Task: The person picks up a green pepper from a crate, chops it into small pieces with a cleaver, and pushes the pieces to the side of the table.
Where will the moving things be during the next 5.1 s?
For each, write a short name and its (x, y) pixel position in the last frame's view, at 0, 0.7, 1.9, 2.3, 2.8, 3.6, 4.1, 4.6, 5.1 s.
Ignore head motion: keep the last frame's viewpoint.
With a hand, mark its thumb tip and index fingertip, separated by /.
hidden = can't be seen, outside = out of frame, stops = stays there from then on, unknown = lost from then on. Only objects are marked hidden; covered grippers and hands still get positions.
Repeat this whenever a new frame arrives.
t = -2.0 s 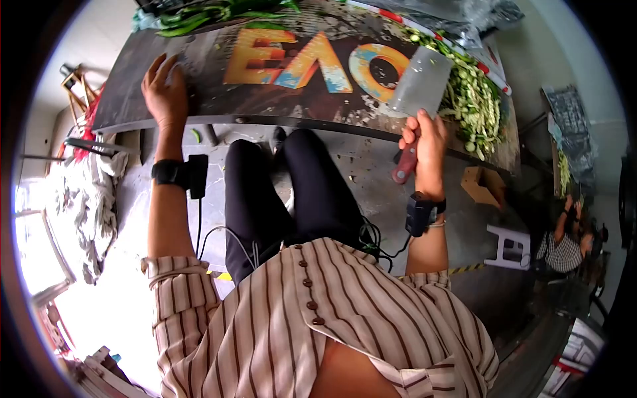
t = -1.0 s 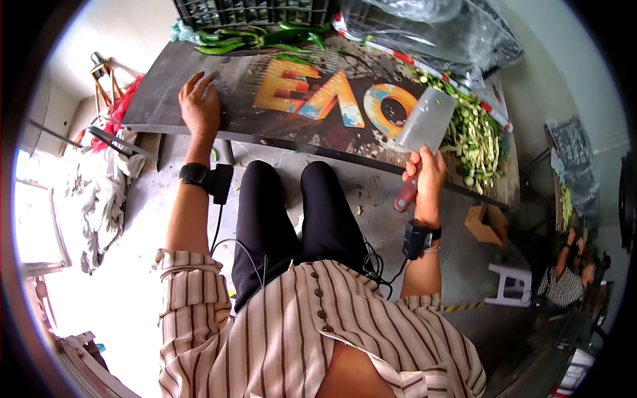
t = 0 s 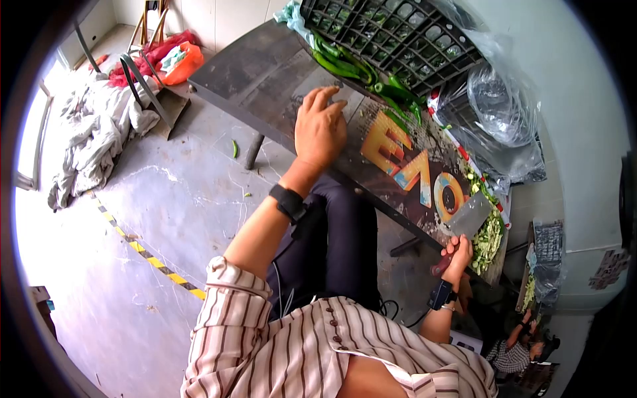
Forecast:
steel cleaver with red-brown handle: (467, 221) (467, 221) (467, 218) (467, 218) (472, 212) (386, 118) (365, 119) (360, 120) (352, 116)
long green pepper: (334, 69) (334, 69) (337, 70) (361, 84) (383, 159) (378, 150) stops
left hand: (338, 112)/(345, 100) (339, 114)/(347, 102) (333, 74)/(340, 63) (360, 84)/(367, 78) (372, 174)/(387, 164) (371, 171)/(381, 159) stops
right hand: (465, 231)/(460, 234) (463, 232)/(459, 235) (463, 234)/(457, 233) (463, 234)/(457, 234) (470, 229)/(467, 232) (406, 136)/(406, 133) (398, 134)/(400, 134) (394, 130)/(396, 130) (384, 127)/(388, 126)

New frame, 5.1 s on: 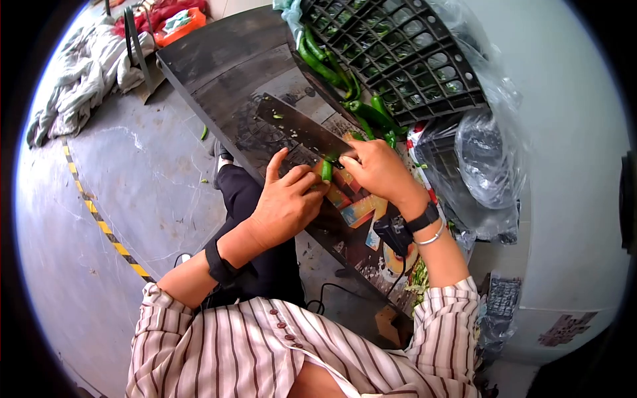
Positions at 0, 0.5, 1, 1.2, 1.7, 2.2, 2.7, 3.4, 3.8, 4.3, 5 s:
steel cleaver with red-brown handle: (311, 132) (312, 124) (400, 170) (376, 181) (378, 228) (398, 204) (351, 178) (351, 179) (351, 177) stops
long green pepper: (325, 179) (327, 179) (329, 184) (318, 197) (328, 199) (329, 202) (322, 200) (319, 199) stops
left hand: (314, 199)/(327, 187) (314, 200)/(328, 188) (311, 195)/(339, 193) (310, 186)/(330, 186) (314, 195)/(329, 190) (312, 197)/(324, 191) (301, 187)/(313, 181) (303, 188)/(306, 187) stops
right hand: (343, 154)/(349, 153) (336, 147)/(341, 147) (397, 197)/(394, 199) (376, 210)/(375, 215) (379, 250)/(377, 254) (390, 241)/(388, 243) (363, 216)/(363, 216) (349, 220)/(349, 224) (347, 223)/(348, 221) (348, 216)/(349, 219) (348, 215)/(349, 218)

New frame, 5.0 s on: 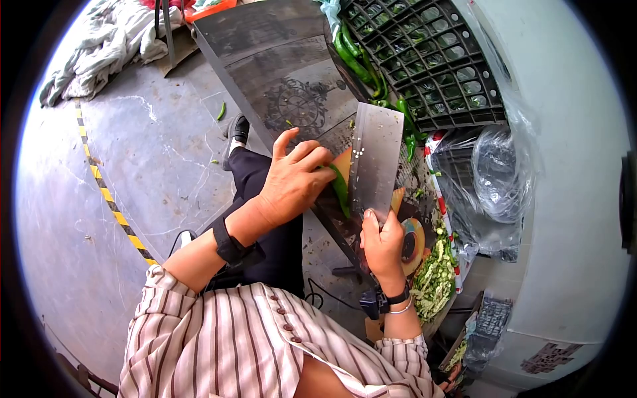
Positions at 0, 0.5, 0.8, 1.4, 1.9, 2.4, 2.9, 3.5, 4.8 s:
steel cleaver with red-brown handle: (375, 168) (370, 165) (365, 158) (351, 146) (346, 146) (336, 144) (329, 140) (320, 124) (364, 159)
right hand: (365, 209)/(366, 212) (366, 206)/(367, 211) (362, 197)/(364, 201) (360, 186)/(364, 190) (359, 186)/(364, 181) (358, 182)/(362, 180) (356, 177)/(361, 181) (346, 159)/(353, 162) (368, 196)/(372, 200)

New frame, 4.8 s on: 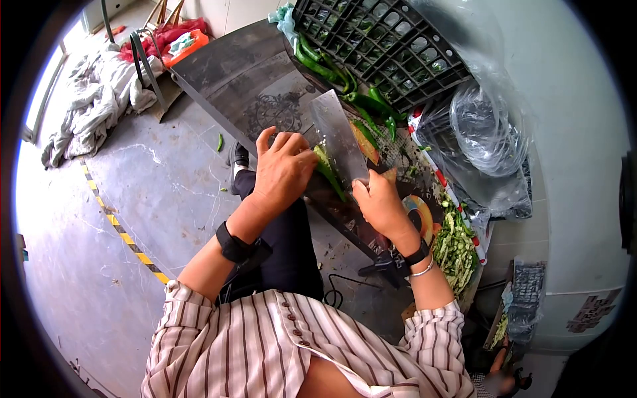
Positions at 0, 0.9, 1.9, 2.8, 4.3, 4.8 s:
steel cleaver with red-brown handle: (341, 147) (341, 150) (309, 124) (395, 178) (392, 190) (392, 190)
left hand: (311, 160)/(312, 161) (311, 164)/(313, 161) (310, 164)/(313, 162) (309, 170)/(337, 157) (325, 162)/(334, 157) (321, 173)/(331, 168)
right hand: (353, 180)/(360, 184) (356, 187)/(360, 187) (331, 156)/(339, 161) (385, 209)/(385, 219) (382, 220)/(380, 226) (381, 220)/(380, 227)

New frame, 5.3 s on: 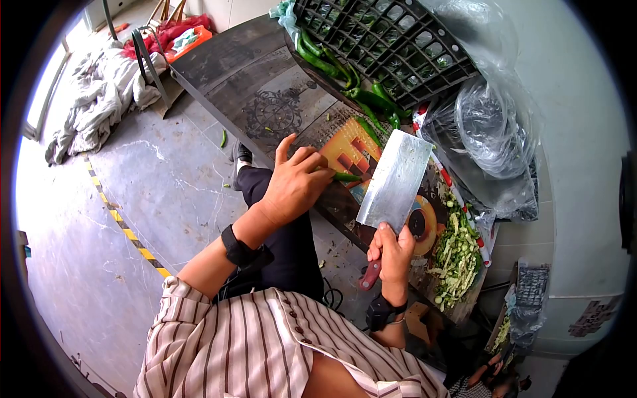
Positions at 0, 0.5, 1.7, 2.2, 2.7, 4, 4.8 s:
steel cleaver with red-brown handle: (393, 189) (391, 189) (369, 174) (370, 171) (372, 152) (342, 155) (342, 152)
right hand: (383, 221)/(380, 227) (380, 220)/(378, 226) (374, 204)/(376, 212) (377, 196)/(377, 203) (383, 187)/(387, 193) (372, 180)/(378, 183) (371, 178)/(379, 182)

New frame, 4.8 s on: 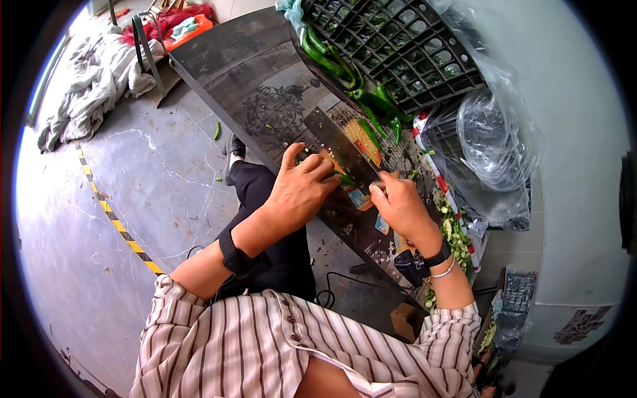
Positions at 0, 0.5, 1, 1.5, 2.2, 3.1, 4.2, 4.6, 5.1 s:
steel cleaver with red-brown handle: (344, 155) (342, 156) (343, 135) (344, 153) (343, 146) (342, 133) (335, 151) stops
left hand: (324, 185)/(339, 177) (324, 186)/(338, 177) (323, 186)/(337, 178) (324, 185)/(338, 176) (324, 185)/(337, 176) (321, 184)/(334, 175) (319, 185)/(332, 176) (312, 181)/(324, 171) (312, 182)/(321, 174)
right hand: (373, 183)/(379, 187) (370, 182)/(375, 182) (364, 169)/(368, 173) (370, 181)/(375, 186) (370, 176)/(375, 182) (367, 167)/(371, 174) (362, 180)/(369, 181) stops

